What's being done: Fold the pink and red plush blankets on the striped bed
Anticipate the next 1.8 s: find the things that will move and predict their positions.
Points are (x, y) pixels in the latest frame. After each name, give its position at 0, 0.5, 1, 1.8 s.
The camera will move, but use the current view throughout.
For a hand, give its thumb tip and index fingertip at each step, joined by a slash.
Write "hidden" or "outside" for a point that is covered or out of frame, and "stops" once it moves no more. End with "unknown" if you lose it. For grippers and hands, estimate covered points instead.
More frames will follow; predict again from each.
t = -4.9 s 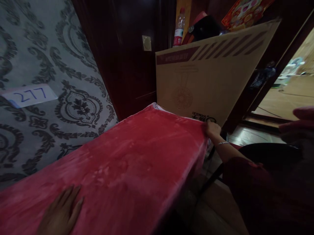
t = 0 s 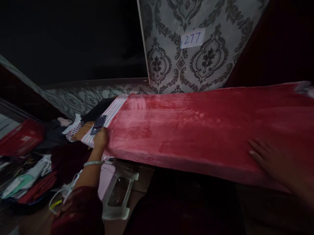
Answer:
red plush blanket: (204, 129) (206, 127) (201, 128) (184, 120)
left hand: (105, 131)/(105, 130) (120, 127)/(120, 123) (149, 125)/(148, 118) (129, 107)/(125, 104)

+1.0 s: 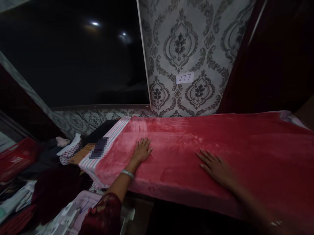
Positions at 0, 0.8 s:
red plush blanket: (204, 153) (186, 144)
left hand: (151, 148)/(150, 140) (132, 129)/(129, 126)

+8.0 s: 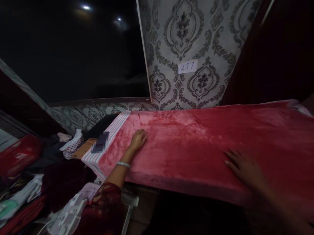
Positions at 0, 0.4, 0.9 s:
red plush blanket: (206, 145) (205, 145) (195, 143)
left hand: (145, 137)/(146, 133) (154, 139)/(155, 137) (164, 139)/(164, 141)
right hand: (226, 160)/(223, 152) (194, 144)/(191, 145) (176, 140)/(176, 140)

